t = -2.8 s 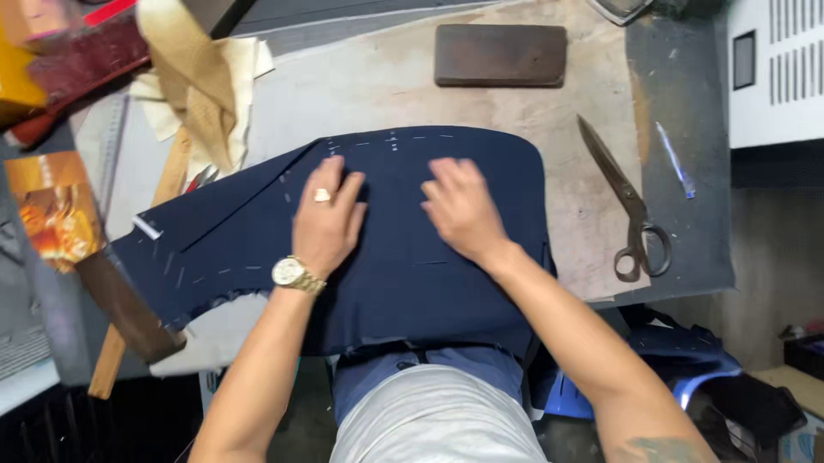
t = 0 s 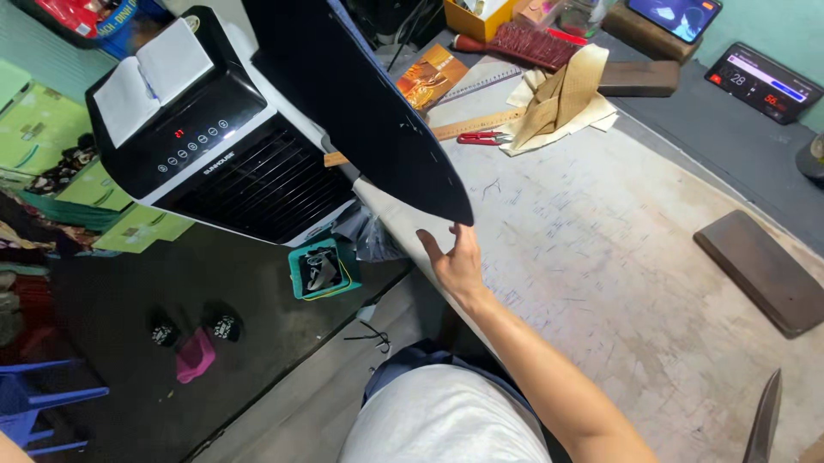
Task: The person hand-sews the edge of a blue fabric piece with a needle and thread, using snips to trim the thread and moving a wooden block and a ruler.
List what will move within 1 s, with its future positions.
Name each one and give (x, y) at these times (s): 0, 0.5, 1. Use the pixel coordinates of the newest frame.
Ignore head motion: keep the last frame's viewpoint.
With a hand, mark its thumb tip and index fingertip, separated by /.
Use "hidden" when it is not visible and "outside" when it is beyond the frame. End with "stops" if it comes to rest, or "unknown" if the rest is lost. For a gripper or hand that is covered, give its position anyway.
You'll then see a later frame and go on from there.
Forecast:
navy blue fabric piece: hidden (328, 91) (472, 254)
right hand: (422, 243)/(446, 208) (495, 224)/(488, 223) (701, 399)/(697, 416)

